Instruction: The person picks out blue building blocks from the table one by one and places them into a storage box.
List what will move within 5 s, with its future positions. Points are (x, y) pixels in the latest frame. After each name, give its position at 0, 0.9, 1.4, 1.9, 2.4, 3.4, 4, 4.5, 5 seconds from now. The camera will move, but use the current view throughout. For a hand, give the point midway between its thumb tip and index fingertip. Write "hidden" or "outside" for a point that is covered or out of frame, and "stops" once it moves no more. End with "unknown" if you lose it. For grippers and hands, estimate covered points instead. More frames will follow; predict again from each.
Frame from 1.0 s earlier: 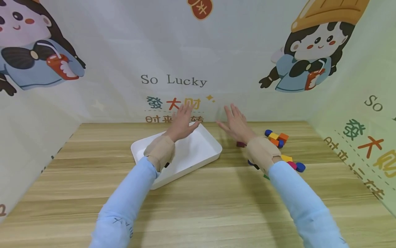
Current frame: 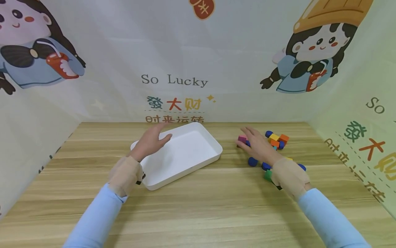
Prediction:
blue cylinder block: (252, 162) (252, 162) (252, 162) (252, 162) (252, 161) (249, 158) (227, 147) (207, 146) (198, 149)
left hand: (169, 128) (140, 143) (137, 149) (138, 153) (138, 154) (138, 155) (137, 153) stops
right hand: (232, 134) (246, 148) (245, 153) (244, 154) (241, 154) (238, 156) (218, 146) (200, 145) (191, 148)

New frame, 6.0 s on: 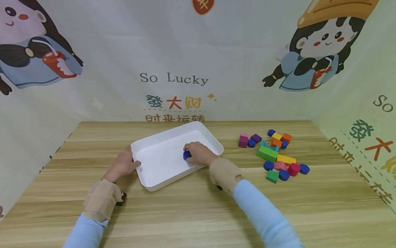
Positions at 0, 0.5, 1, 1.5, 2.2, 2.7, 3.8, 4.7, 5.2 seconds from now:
right hand: (182, 153) (181, 153) (182, 152) (191, 147) (212, 144) (226, 148) (253, 158) (255, 163) (255, 163)

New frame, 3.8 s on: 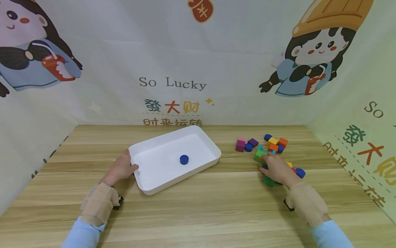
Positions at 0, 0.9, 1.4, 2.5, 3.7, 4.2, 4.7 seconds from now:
blue cylinder block: (265, 167) (264, 169) (264, 169) (259, 164) (222, 148) (212, 147) (205, 148)
right hand: (250, 162) (252, 166) (253, 167) (247, 161) (213, 147) (204, 146) (198, 146)

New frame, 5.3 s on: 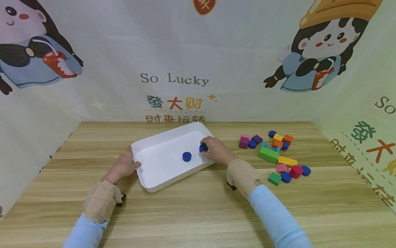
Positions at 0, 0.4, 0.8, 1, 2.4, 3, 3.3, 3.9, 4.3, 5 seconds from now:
right hand: (196, 146) (195, 148) (196, 149) (196, 150) (205, 143) (228, 135) (241, 138) (242, 145) stops

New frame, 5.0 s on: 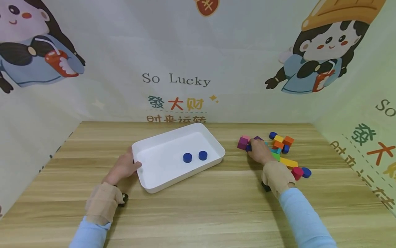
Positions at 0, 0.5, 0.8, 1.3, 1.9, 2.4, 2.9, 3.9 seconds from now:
blue cylinder block: (249, 147) (249, 147) (246, 140) (228, 139) (211, 141) (204, 141) (195, 144) (193, 151)
right hand: (241, 146) (241, 146) (238, 139) (220, 139) (205, 140) (198, 140) (190, 143) (189, 149)

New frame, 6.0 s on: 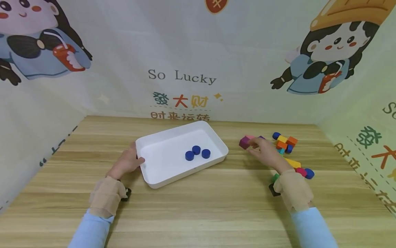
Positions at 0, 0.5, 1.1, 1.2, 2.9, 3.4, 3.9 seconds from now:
right hand: (240, 146) (256, 147) (276, 153) (281, 155) (294, 171) (297, 171) (298, 167)

